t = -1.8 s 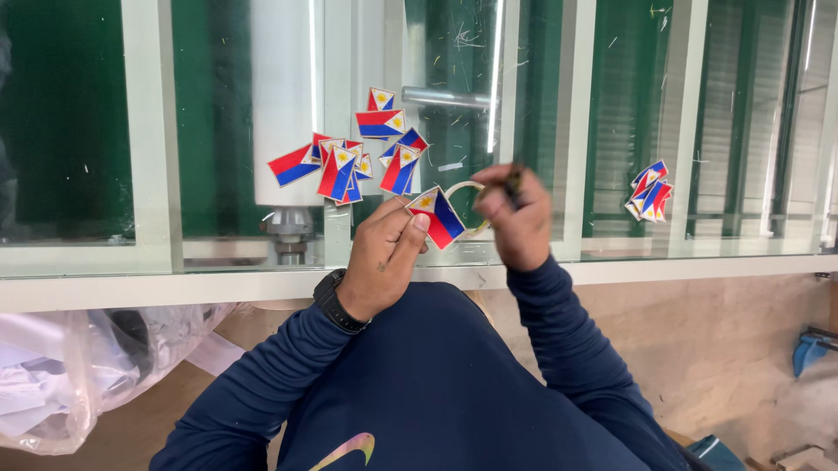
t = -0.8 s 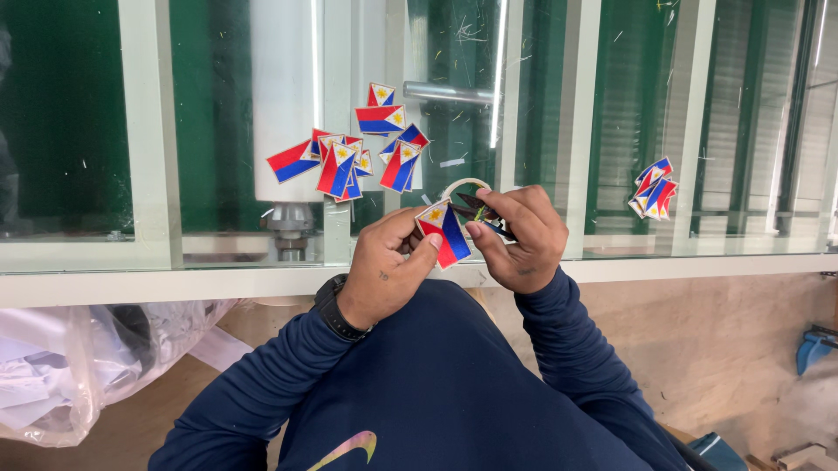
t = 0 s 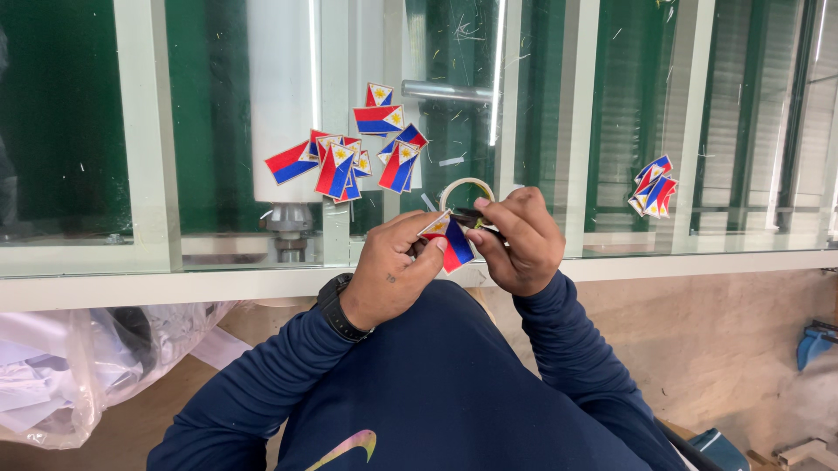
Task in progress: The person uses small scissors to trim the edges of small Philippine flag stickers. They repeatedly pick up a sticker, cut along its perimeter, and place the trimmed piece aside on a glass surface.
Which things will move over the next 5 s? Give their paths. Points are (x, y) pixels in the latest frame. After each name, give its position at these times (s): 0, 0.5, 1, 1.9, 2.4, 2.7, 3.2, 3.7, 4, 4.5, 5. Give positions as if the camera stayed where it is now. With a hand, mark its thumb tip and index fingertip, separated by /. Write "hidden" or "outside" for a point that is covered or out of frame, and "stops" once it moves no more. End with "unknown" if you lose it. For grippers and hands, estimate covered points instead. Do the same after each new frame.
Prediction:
left hand: (440, 243)/(453, 214) (442, 246)/(456, 214) (440, 245)/(454, 213) (444, 240)/(458, 209) (444, 241)/(461, 210) (445, 241)/(461, 212) (445, 240)/(463, 211) (441, 242)/(467, 223) (442, 243)/(467, 232) (446, 246)/(461, 224) (447, 243)/(462, 226)

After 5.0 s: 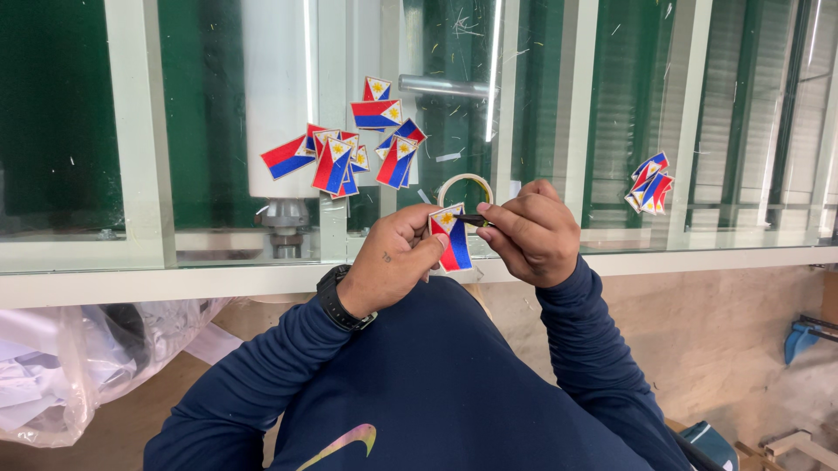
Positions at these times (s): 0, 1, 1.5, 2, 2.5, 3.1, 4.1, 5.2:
small black thread snips: (482, 221) (489, 223) (489, 223) (486, 226) (484, 227) (498, 231) (487, 223) (482, 223)
left hand: (443, 237)/(458, 219) (449, 235)/(460, 217) (449, 234)/(463, 217) (448, 232)/(462, 217) (449, 234)/(463, 217) (443, 220)/(462, 225) (449, 233)/(466, 212) (448, 225)/(468, 203)
right hand: (479, 228)/(484, 207) (475, 232)/(493, 203) (474, 229)/(494, 202) (471, 235)/(489, 206) (469, 237)/(485, 208) (485, 237)/(504, 211) (476, 228)/(493, 198) (467, 224)/(489, 207)

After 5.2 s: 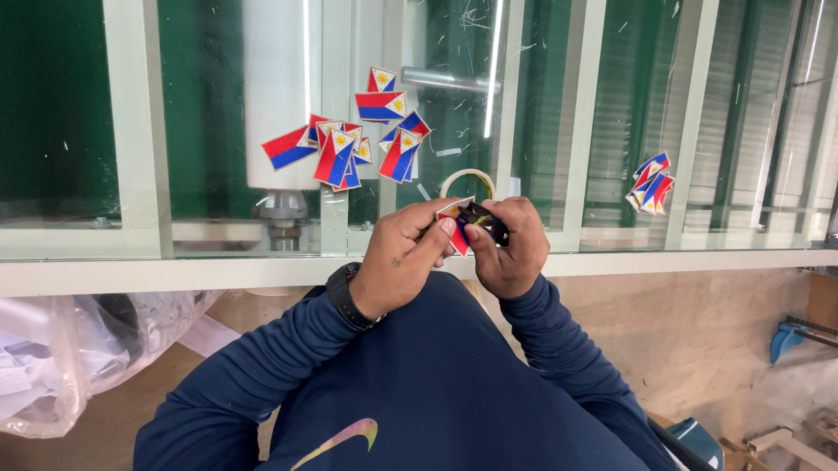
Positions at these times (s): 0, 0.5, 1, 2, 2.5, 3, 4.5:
Philippine flag sticker: (456, 226) (459, 231) (460, 234) (460, 245) (450, 262) (444, 281) (445, 287)
small black thread snips: (483, 220) (484, 221) (486, 225) (482, 231) (486, 236) (494, 254) (507, 262)
left hand: (449, 221)/(469, 199) (442, 214)/(465, 223) (442, 214)/(465, 219) (444, 235)/(459, 214) (445, 237)/(461, 229) (446, 256)/(444, 263) (450, 260)/(442, 272)
right hand: (468, 220)/(491, 204) (471, 224)/(491, 206) (476, 225)/(491, 208) (471, 237)/(487, 213) (475, 246)/(488, 217) (485, 267)/(492, 232) (497, 275)/(505, 239)

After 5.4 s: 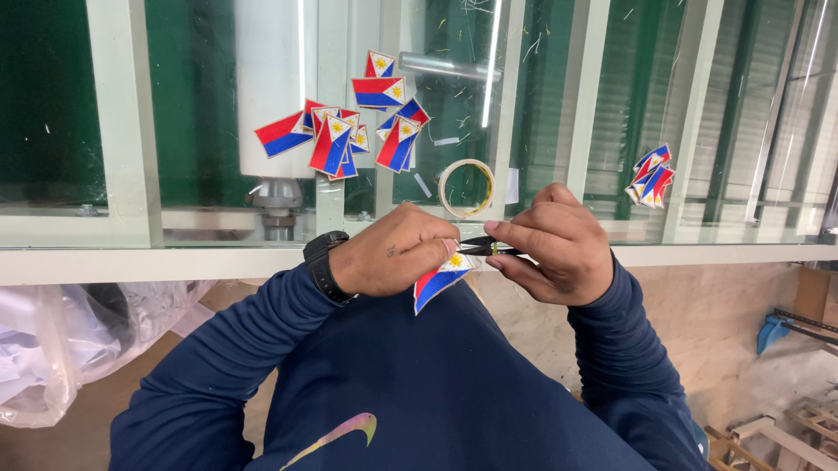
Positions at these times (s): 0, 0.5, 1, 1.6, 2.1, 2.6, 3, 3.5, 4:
left hand: (450, 246)/(435, 262) (454, 243)/(445, 266) (455, 243)/(449, 264) (457, 245)/(450, 269) (457, 246)/(456, 271) (446, 263)/(446, 278) (449, 259)/(446, 268) (456, 256)/(444, 269) (458, 257)/(444, 269)
right hand: (488, 261)/(492, 227) (493, 258)/(493, 241) (488, 270)/(490, 242) (492, 275)/(491, 242) (492, 271)/(492, 244) (491, 270)/(497, 236) (488, 262)/(502, 228) (484, 259)/(499, 229) (480, 259)/(493, 231)

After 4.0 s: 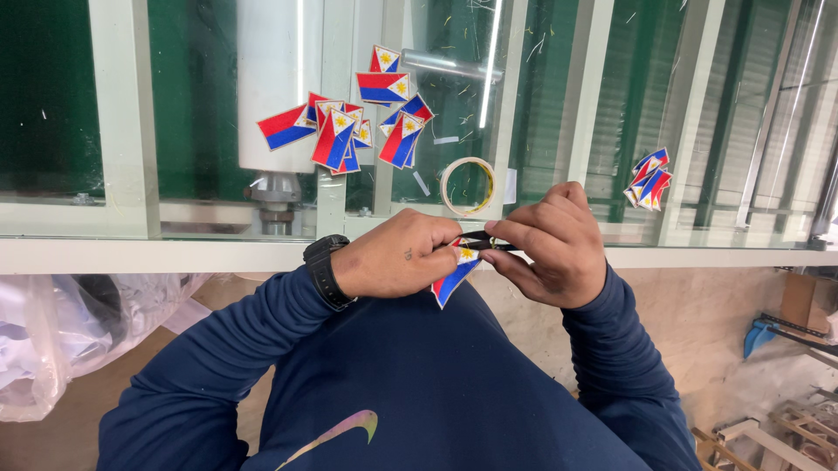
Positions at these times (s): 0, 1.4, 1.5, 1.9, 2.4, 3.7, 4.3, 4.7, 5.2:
Philippine flag sticker: (452, 271) (462, 231) (462, 234) (462, 235) (457, 234) (421, 230) (413, 183) (421, 213) (422, 230)
small black thread snips: (492, 241) (509, 225) (502, 223) (500, 223) (496, 245) (505, 205) (462, 204) (485, 214) (462, 213)
left hand: (457, 253)/(442, 265) (448, 216)/(459, 236) (451, 217)/(459, 239) (454, 217)/(462, 235) (450, 211)/(459, 231) (398, 234)/(413, 240) (413, 185)/(424, 168) (421, 213)/(435, 200) (418, 235)/(429, 230)
right hand: (480, 255)/(493, 227) (493, 235)/(513, 210) (489, 232)/(508, 208) (489, 232)/(505, 209) (482, 260)/(496, 231) (516, 223)/(471, 209) (436, 214)/(432, 219) (470, 219)/(484, 195) (448, 230)/(464, 192)

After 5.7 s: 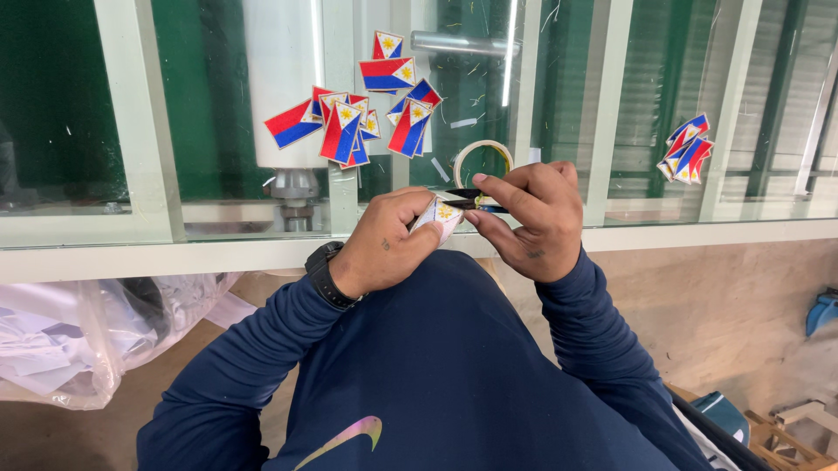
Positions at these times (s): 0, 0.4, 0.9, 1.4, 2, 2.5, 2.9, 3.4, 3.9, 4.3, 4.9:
Philippine flag sticker: (439, 220) (440, 223) (442, 226) (441, 227) (443, 229) (401, 219) (348, 214) (424, 182) (453, 186) (449, 196) (447, 182)
small black thread snips: (478, 200) (474, 203) (489, 209) (478, 213) (479, 214) (570, 162) (485, 205) (519, 207) (561, 204) (540, 196) (528, 212)
roll of white tape: (483, 170) (483, 170) (483, 170) (483, 170) (483, 170) (483, 170) (483, 173) (495, 164) (517, 151) (526, 172) (511, 180)
left hand: (435, 226)/(443, 221) (437, 229)/(445, 228) (438, 229)/(444, 234) (449, 233)/(442, 240) (447, 237)/(440, 238) (416, 224)/(412, 227) (365, 220)/(374, 203) (462, 201)/(457, 151) (483, 203)/(486, 187) (477, 211)/(480, 197) (473, 197)/(483, 159)
right hand: (467, 218)/(481, 179) (469, 219)/(476, 182) (477, 228)/(486, 188) (477, 233)/(477, 199) (477, 232)/(480, 202) (557, 166)/(546, 163) (499, 214)/(484, 190) (489, 209)/(495, 197) (544, 205)/(522, 184) (518, 203)/(515, 175) (493, 212)/(506, 190)

